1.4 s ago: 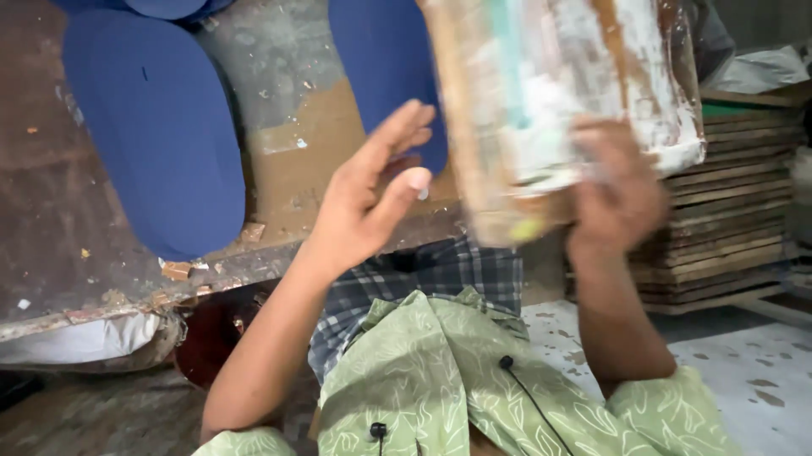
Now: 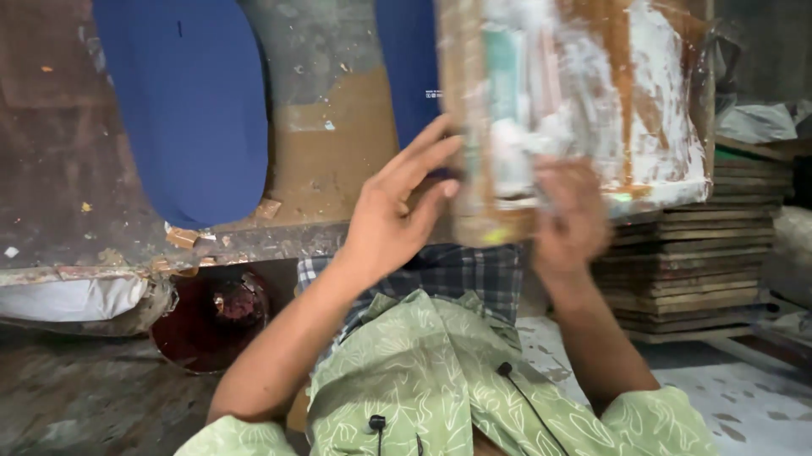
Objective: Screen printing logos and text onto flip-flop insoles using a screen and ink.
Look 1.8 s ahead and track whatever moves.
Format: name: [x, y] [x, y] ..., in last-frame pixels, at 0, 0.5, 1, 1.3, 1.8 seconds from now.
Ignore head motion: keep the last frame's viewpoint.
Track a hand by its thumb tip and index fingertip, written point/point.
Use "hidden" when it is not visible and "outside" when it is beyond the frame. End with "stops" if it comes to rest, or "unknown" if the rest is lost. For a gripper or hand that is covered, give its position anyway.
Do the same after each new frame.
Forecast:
wooden printing screen frame: [577, 108] [657, 114] [716, 119] [703, 131] [706, 149]
ink-covered squeegee blade: [548, 155] [664, 140] [760, 127] [789, 140] [796, 144]
blue flip-flop insole: [410, 57] [429, 56] hidden hidden hidden
blue flip-flop insole: [193, 101] [193, 101] [217, 97] [368, 105] [447, 71]
left hand: [450, 187]/[454, 137] [381, 76]/[381, 72] [307, 192]/[252, 157] [441, 202]/[428, 163] [459, 189]/[487, 161]

